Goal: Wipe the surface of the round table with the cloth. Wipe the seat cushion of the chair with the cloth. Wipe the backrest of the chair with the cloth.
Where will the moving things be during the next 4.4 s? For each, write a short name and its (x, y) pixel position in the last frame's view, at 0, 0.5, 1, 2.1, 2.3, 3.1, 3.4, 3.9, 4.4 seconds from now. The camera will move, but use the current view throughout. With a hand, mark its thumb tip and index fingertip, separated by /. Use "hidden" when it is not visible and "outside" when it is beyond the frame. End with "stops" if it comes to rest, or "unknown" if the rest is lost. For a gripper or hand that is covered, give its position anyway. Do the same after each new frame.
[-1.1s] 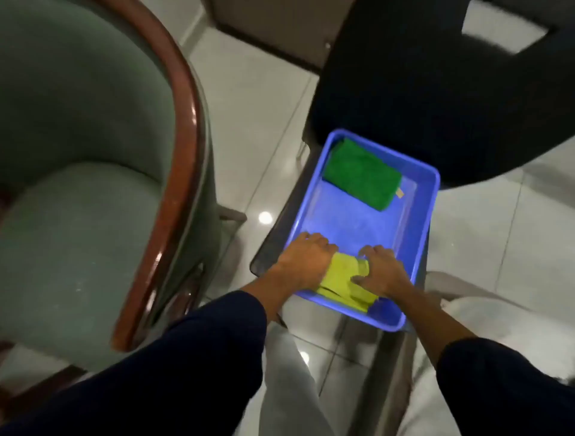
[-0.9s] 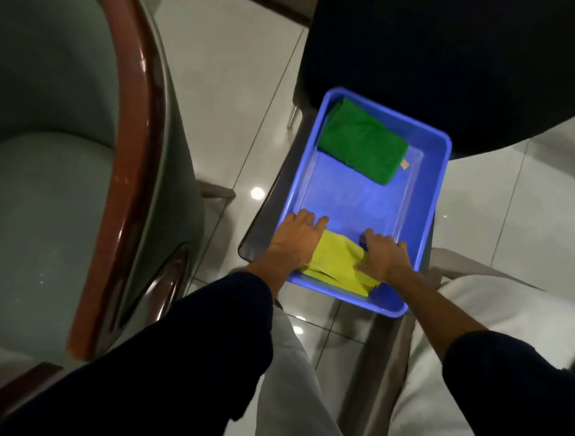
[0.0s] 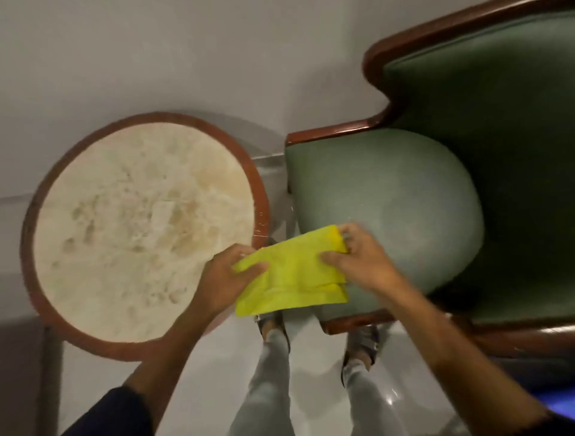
yellow cloth: (292, 271) (232, 252) (216, 202) (416, 222) (344, 222) (495, 220) outside outside outside
left hand: (268, 264)/(262, 259) (171, 228)/(155, 216) (168, 230)/(152, 216) (277, 198)/(267, 182) (275, 197)/(266, 181) (523, 220)/(486, 204) outside outside (528, 58)/outside
right hand: (319, 258)/(324, 240) (227, 230)/(271, 231) (195, 198)/(200, 176) (404, 210)/(425, 201) (327, 224)/(334, 202) (503, 219)/(487, 210) outside outside outside

